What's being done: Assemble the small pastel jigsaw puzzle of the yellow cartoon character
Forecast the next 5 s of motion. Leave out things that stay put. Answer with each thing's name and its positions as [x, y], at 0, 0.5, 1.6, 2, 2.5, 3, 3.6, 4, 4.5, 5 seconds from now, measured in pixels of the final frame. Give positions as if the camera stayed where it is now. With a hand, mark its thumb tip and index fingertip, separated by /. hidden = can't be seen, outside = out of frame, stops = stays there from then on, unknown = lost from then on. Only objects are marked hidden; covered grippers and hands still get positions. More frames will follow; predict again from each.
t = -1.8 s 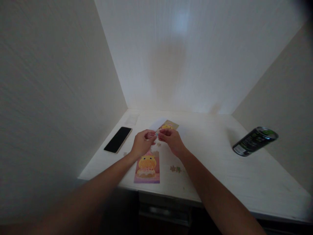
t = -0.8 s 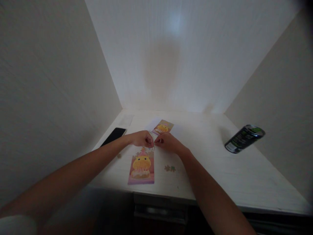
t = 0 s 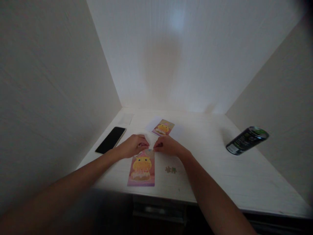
small pastel jigsaw piece: [154, 145] [154, 145] [154, 145] [153, 141] [152, 140] [152, 140] [144, 150] hidden hidden hidden
small beige jigsaw piece: [174, 170] [174, 170] [174, 170] [174, 170] [174, 170] [174, 170] [174, 170] [174, 170] [174, 168] [152, 145]
left hand: [149, 149]/[151, 150] [147, 160]/[150, 155] [146, 160]/[151, 156] [145, 160]/[149, 157] [145, 160]/[147, 159] [135, 148]/[138, 146] [141, 157]/[143, 154] [114, 169]/[117, 169] [117, 176]/[120, 172] [143, 186]/[148, 174]
right hand: [156, 150]/[154, 151] [155, 151]/[152, 151] [157, 153]/[154, 152] [156, 145]/[152, 142] [155, 144]/[153, 141] [154, 145]/[154, 140] [143, 151]/[147, 144] [171, 174]/[167, 165] [175, 170]/[173, 168] [153, 148]/[151, 149]

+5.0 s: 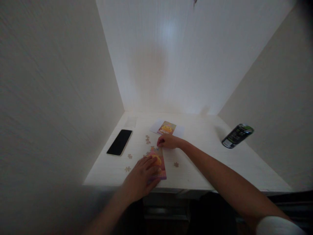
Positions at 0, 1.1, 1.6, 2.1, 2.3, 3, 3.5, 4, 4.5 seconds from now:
small tan jigsaw piece: [176, 164] [165, 152] [164, 141] [170, 151] stops
small pinkish jigsaw piece: [130, 156] [130, 156] [130, 156] [130, 156] [130, 156] [130, 156] [130, 158] [133, 156] [150, 147]
left hand: [158, 180]/[161, 169] [149, 168]/[151, 162] [140, 145]/[144, 142] [144, 140]/[147, 141] [143, 141]/[144, 141] [146, 140]/[146, 141] [129, 158]/[129, 159] [132, 158]/[135, 159] [153, 148]/[153, 147]
right hand: [160, 147]/[158, 148] [164, 153]/[164, 151] [164, 143]/[164, 143] [168, 146]/[167, 146] [159, 139]/[157, 138] [162, 143]/[161, 143] [169, 150]/[167, 147] [168, 145]/[166, 143] [162, 148]/[162, 147]

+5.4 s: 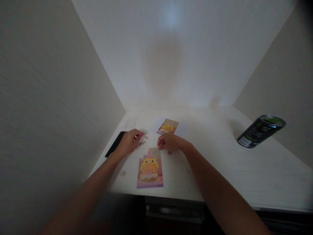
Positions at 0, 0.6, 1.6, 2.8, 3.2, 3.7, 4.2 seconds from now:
small pink jigsaw piece: [141, 143] [142, 143] [149, 144] [144, 142] [144, 143] [144, 149] [146, 149]
small pink jigsaw piece: [146, 137] [146, 137] [146, 137] hidden hidden [148, 145] [149, 145]
left hand: [143, 139]/[146, 138] [138, 146]/[141, 146] [137, 140]/[138, 139] [141, 143]/[142, 142] [142, 145]/[142, 145] [141, 150]/[142, 150] [143, 150]/[145, 150]
right hand: [160, 148]/[159, 147] [150, 141]/[147, 139] [152, 137]/[147, 134] [146, 143]/[146, 144] [145, 144]/[146, 146] [153, 149]/[152, 149] [152, 151]/[151, 151]

